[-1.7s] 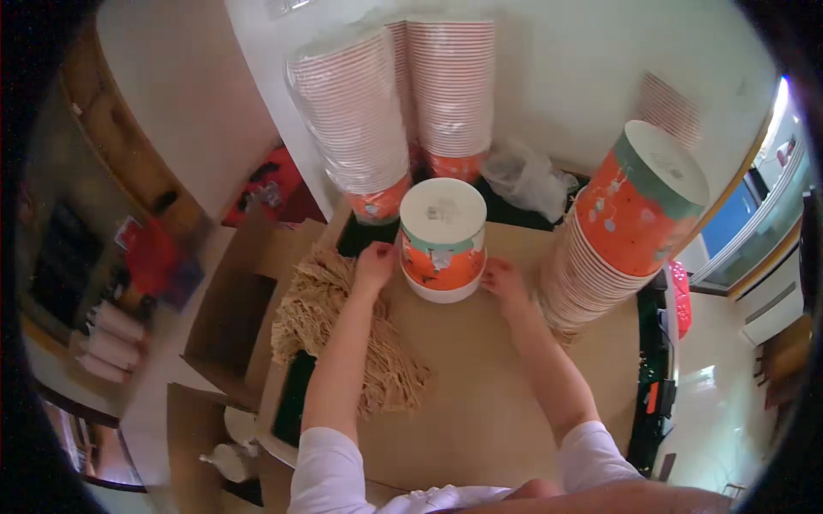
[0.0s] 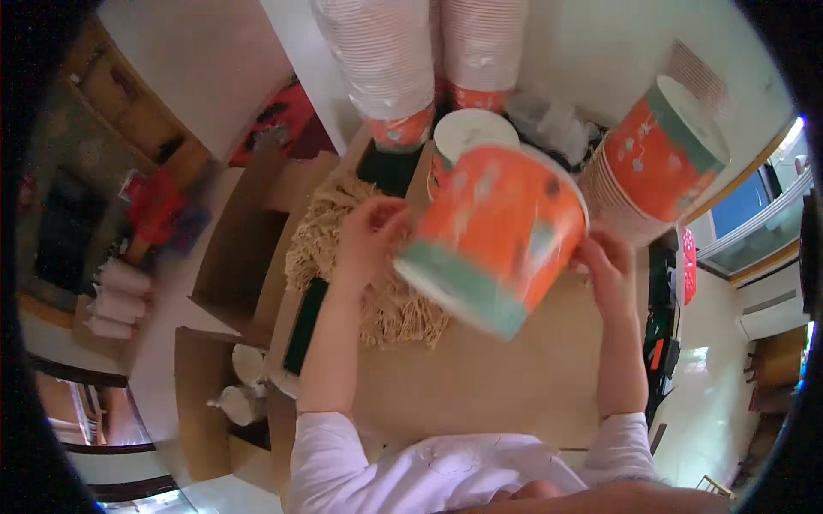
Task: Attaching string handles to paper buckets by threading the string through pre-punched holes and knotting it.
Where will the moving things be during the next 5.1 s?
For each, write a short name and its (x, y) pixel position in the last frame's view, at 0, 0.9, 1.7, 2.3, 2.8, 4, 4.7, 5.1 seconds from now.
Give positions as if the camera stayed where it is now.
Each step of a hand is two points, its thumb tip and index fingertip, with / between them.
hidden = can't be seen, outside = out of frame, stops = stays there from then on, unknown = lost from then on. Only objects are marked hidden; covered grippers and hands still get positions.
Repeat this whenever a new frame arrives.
orange and teal paper bucket: (495, 239) (542, 359) (542, 359) (541, 356) (542, 406) (543, 424) (541, 410) (541, 409)
tan twine string: hidden (485, 435) (497, 438) (633, 456) (530, 373) (531, 396) (520, 371) (517, 371)
left hand: (403, 219)/(402, 207) (474, 432)/(471, 430) (493, 445)/(489, 443) (554, 312)/(560, 297) (510, 375)/(518, 358) (526, 400)/(520, 400) (505, 366)/(524, 359) (508, 369)/(525, 360)
right hand: (580, 239)/(576, 230) (517, 446)/(512, 440) (509, 432)/(504, 433) (655, 431)/(647, 434) (536, 373)/(532, 369) (539, 402)/(541, 404) (525, 378)/(522, 376) (523, 375)/(520, 374)

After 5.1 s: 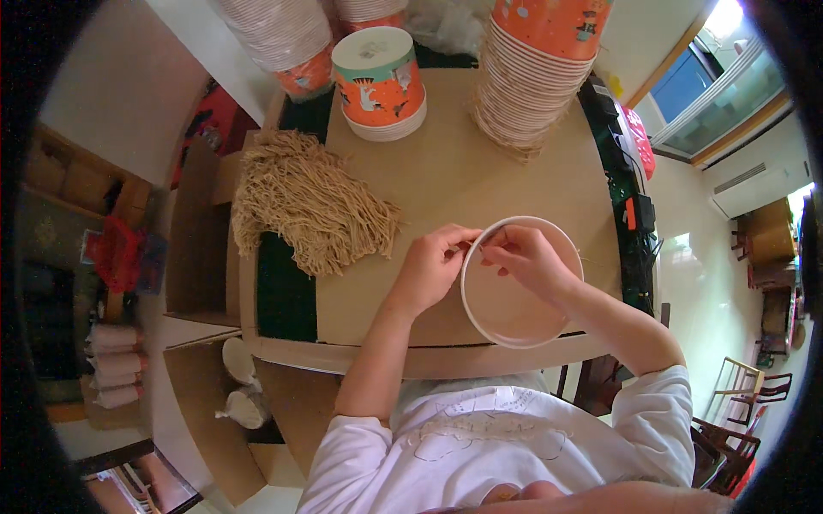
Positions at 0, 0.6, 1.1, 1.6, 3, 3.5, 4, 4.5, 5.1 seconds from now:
orange and teal paper bucket: (521, 284) (518, 278) (539, 293) (542, 308) (537, 310) (537, 311) (537, 307) (537, 308) (530, 309)
tan twine string: (480, 249) (463, 248) (447, 265) (463, 285) (471, 262) (471, 266) (461, 278) (462, 282) (469, 260)
left hand: (468, 248)/(482, 234) (466, 235)/(469, 233) (484, 234)/(488, 236) (508, 273)/(507, 252) (514, 250)/(516, 254) (512, 249)/(513, 250) (501, 257)/(511, 246) (512, 259)/(511, 254) (508, 239)/(514, 251)
right hand: (487, 252)/(485, 254) (490, 305)/(477, 275) (493, 239)/(503, 234) (515, 249)/(517, 245) (523, 235)/(512, 224) (521, 235)/(521, 232) (513, 234)/(518, 230) (520, 238)/(521, 236) (521, 251)/(521, 238)

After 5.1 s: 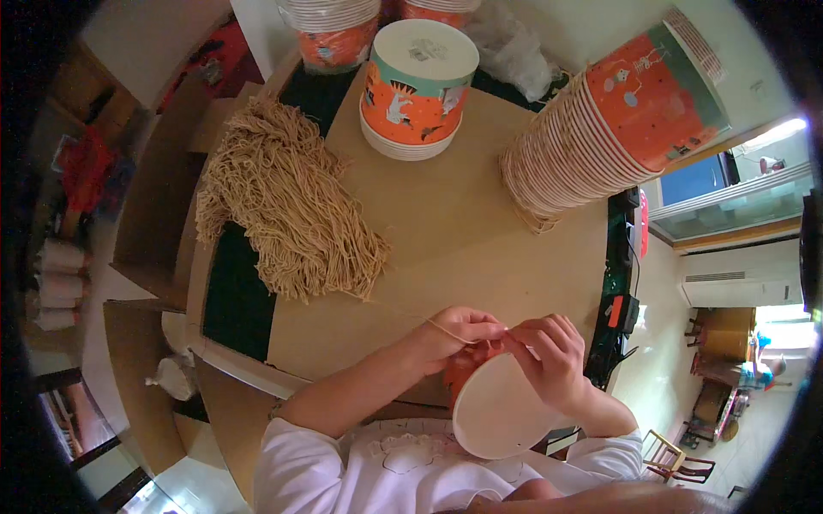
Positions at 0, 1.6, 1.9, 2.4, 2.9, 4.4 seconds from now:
tan twine string: (455, 335) (452, 339) (450, 336) (442, 341) stops
left hand: (502, 325)/(503, 337) (490, 324)/(489, 324) (487, 320)/(488, 321) (486, 325)/(488, 318) (487, 336)/(488, 330) (490, 328)/(489, 325)
right hand: (512, 345)/(518, 335) (515, 325)/(512, 324) (513, 325)/(507, 326) (504, 339)/(502, 338) (498, 344)/(500, 341) (504, 334)/(504, 333)

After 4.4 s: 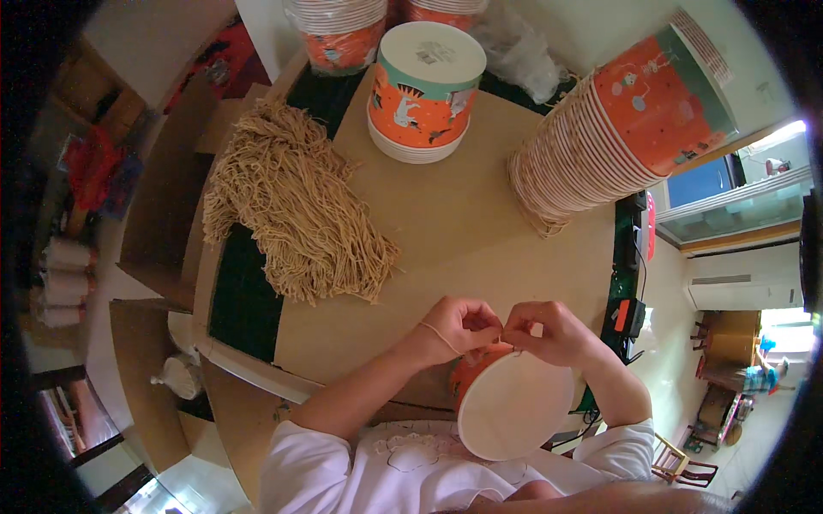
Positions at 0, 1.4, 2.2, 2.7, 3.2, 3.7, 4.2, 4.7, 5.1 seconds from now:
tan twine string: (449, 344) (458, 320) (456, 330) (452, 327) (457, 315) (458, 313) (457, 311) (456, 318) (457, 324)
left hand: (497, 331)/(495, 328) (500, 320)/(501, 319) (503, 313)/(503, 314) (497, 329)/(498, 324) (503, 318)/(502, 305) (506, 315)/(505, 301) (494, 306)/(490, 298) (493, 311)/(494, 309) (493, 310)/(493, 310)
right hand: (511, 338)/(510, 337) (513, 323)/(512, 314) (511, 327)/(511, 331) (522, 318)/(519, 316) (512, 325)/(510, 316) (513, 326)/(514, 320) (523, 351)/(521, 350) (523, 345)/(523, 343) (528, 355)/(523, 351)

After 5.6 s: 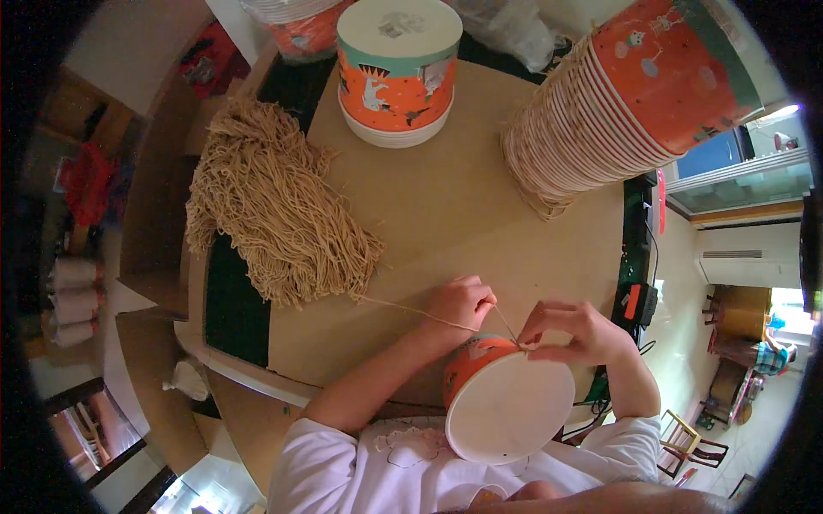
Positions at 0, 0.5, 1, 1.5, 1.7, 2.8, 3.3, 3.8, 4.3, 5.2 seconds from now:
orange and teal paper bucket: (508, 401) (509, 383) (479, 373) (476, 411) (478, 407) (510, 418) (510, 418) (510, 418) (510, 418) (512, 384)
tan twine string: (450, 323) (416, 302) (433, 308) (433, 308) (455, 331) outside (510, 464) (509, 431) (506, 409) (506, 408)
left hand: (490, 303)/(489, 301) (468, 284)/(476, 282) (425, 383)/(425, 346) (427, 388)/(443, 362) (433, 379)/(448, 355) (554, 484)/(568, 474) (496, 402)/(508, 382) (508, 367)/(503, 362) (509, 349)/(478, 358) (469, 323)/(488, 312)
right hand: (532, 355)/(524, 340) (553, 342)/(554, 326) (549, 372)/(546, 364) (435, 304)/(433, 287) (434, 296)/(425, 283) outside/(616, 510) (523, 417)/(540, 368) (520, 379)/(520, 369) (505, 366)/(505, 361) (489, 333)/(485, 328)

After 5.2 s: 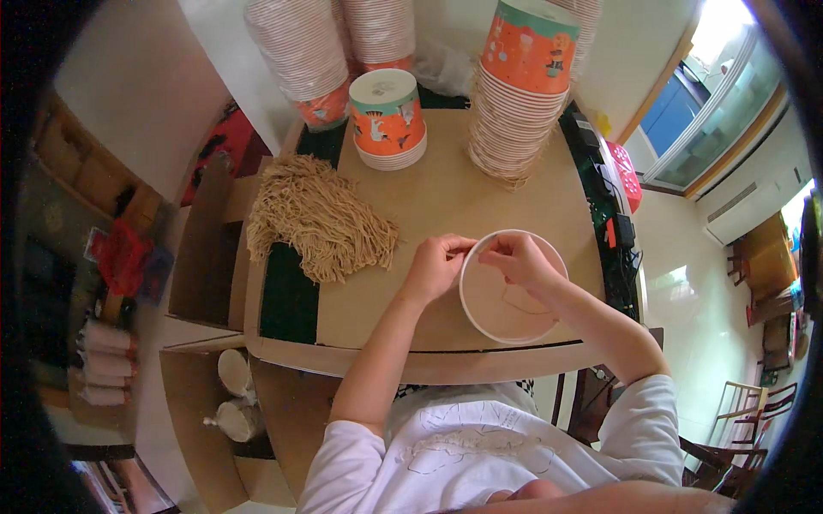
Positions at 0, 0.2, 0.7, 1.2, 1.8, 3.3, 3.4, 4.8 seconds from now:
orange and teal paper bucket: (513, 289) (516, 292) (516, 290) (517, 293) (517, 295) (529, 312) (529, 311) (500, 288)
tan twine string: (509, 296) (509, 302) (520, 319) (481, 247) (482, 250) (489, 261) (490, 260) (491, 244)
left hand: (467, 253)/(477, 243) (466, 254)/(474, 249) (467, 240)/(470, 238) (472, 243)/(476, 244) (480, 244)/(483, 245) (501, 288)/(485, 267) (502, 285)/(487, 267) (483, 236)/(477, 233)
right hand: (483, 257)/(481, 258) (481, 260)/(479, 261) (476, 232)/(464, 228) (499, 241)/(492, 229) (498, 236)/(495, 232) (499, 259)/(503, 257) (501, 259)/(504, 257) (493, 219)/(493, 225)

